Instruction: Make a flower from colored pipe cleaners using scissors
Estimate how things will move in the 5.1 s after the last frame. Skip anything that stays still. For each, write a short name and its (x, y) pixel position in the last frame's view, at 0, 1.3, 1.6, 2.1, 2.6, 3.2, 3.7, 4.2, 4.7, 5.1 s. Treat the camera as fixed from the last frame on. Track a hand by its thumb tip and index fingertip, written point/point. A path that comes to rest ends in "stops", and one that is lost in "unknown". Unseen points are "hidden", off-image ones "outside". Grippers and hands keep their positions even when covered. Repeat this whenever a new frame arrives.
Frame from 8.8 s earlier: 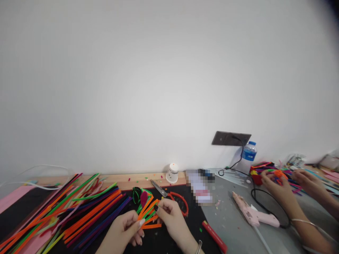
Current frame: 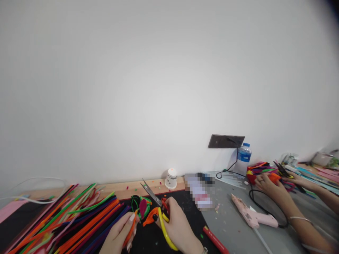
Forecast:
orange pipe cleaner bunch with green tie: (130, 233) (131, 227) (131, 233) (146, 223) (151, 228) (152, 224) (153, 226) (154, 230) (152, 230) (151, 229)
scissors with red and yellow handles: (160, 207) hidden (167, 206) (171, 203) stops
left hand: (136, 215)/(137, 223) (136, 219)/(136, 230) (138, 219)/(141, 221) (140, 219)/(141, 220) (148, 231)/(143, 247) (148, 230)/(141, 246) (149, 230)/(142, 248) (151, 233)/(142, 250) (149, 232)/(142, 249) (147, 228)/(138, 245)

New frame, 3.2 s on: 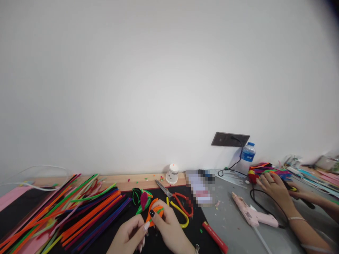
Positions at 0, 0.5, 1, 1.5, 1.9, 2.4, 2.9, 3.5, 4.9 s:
orange pipe cleaner bunch with green tie: (154, 217) (154, 219) (155, 223) (153, 223) (152, 221) (152, 208) stops
blue and purple pipe cleaner bunch: (108, 224) (108, 224) (108, 224) (108, 224) (108, 224) (108, 224) (108, 224) (114, 212) (133, 215)
left hand: (150, 222)/(142, 237) (150, 222)/(142, 239) (152, 225)/(143, 241) (150, 224)/(143, 240) (148, 220)/(139, 236) (144, 218)/(134, 232) (118, 214)/(119, 209) (115, 208)/(118, 207) (131, 217)/(144, 211)
right hand: (154, 212)/(154, 218) (153, 212)/(155, 219) (151, 216)/(154, 233) (153, 212)/(155, 230) (157, 209)/(158, 225) (164, 207)/(164, 218) (163, 204)/(161, 217) (163, 206)/(159, 219) (151, 221)/(148, 221)

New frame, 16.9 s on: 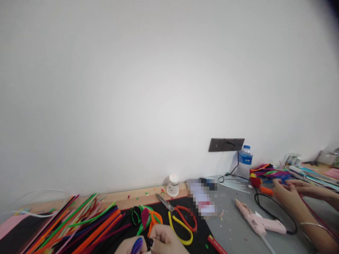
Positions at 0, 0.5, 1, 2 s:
blue and purple pipe cleaner bunch: hidden hidden (129, 240) (124, 225)
dark pipe cleaner: hidden (154, 245) (141, 251) (145, 218)
right hand: (148, 242)/(154, 244) (150, 235)/(155, 235) outside (154, 224)/(150, 233)

